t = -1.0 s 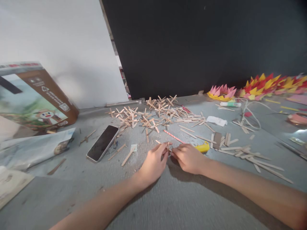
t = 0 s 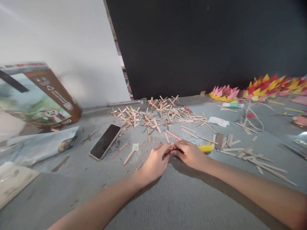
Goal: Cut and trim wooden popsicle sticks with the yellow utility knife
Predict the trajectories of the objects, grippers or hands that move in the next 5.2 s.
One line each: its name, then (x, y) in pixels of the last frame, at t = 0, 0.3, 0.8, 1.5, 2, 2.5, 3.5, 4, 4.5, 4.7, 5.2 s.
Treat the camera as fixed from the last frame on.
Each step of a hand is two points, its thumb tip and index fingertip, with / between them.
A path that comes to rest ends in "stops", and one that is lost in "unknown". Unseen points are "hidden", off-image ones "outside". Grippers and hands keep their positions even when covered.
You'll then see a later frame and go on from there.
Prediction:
wooden popsicle stick: (172, 147) (172, 147) (172, 146) (170, 143) (170, 140) (167, 146) (168, 144) (171, 144) (173, 147) stops
left hand: (169, 154)/(172, 156) (169, 154)/(171, 157) (169, 154)/(171, 157) (169, 153)/(173, 149) (168, 153)/(172, 146) (168, 155)/(171, 149) stops
right hand: (172, 150)/(175, 154) (171, 151)/(176, 155) (171, 152)/(175, 155) (170, 150)/(173, 153) (170, 148)/(172, 151) (170, 151)/(169, 149) (171, 148)/(171, 149) (172, 146)/(171, 148) (174, 144)/(173, 148) (174, 147)/(174, 150) (175, 147)/(174, 146)

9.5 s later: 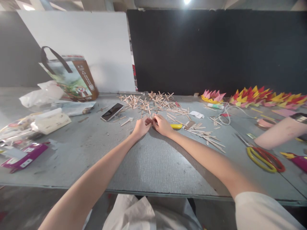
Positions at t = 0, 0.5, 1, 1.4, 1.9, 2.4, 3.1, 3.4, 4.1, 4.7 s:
left hand: (150, 124)/(152, 123) (150, 124)/(151, 123) (150, 124)/(151, 123) (150, 124)/(151, 123) (150, 124)/(152, 121) (150, 124)/(151, 119) (150, 125)/(153, 116) (151, 124)/(153, 114) (148, 118)/(148, 113) (151, 124)/(153, 118)
right hand: (152, 121)/(152, 123) (153, 121)/(153, 123) (152, 121)/(153, 123) (152, 121)/(152, 123) (152, 121)/(152, 123) (152, 121)/(152, 124) (152, 121)/(153, 124) (153, 120)/(153, 124) (155, 120)/(153, 120) (154, 120)/(150, 117)

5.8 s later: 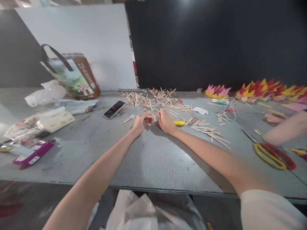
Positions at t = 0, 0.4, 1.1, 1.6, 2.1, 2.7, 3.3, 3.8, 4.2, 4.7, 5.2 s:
yellow utility knife: (179, 123) (179, 123) (170, 122) (168, 120) stops
wooden popsicle stick: (150, 117) (149, 115) (145, 113) (144, 112) (133, 114) (146, 113) (154, 120) (159, 117) stops
left hand: (150, 112)/(151, 117) (151, 112)/(150, 116) (148, 113)/(149, 112) (146, 113)/(147, 112) (135, 116)/(133, 111) (150, 113)/(149, 112) (158, 118)/(156, 119) (161, 120)/(159, 119) stops
right hand: (157, 114)/(157, 116) (156, 115)/(156, 118) (170, 123)/(171, 120) (171, 122)/(168, 121) stops

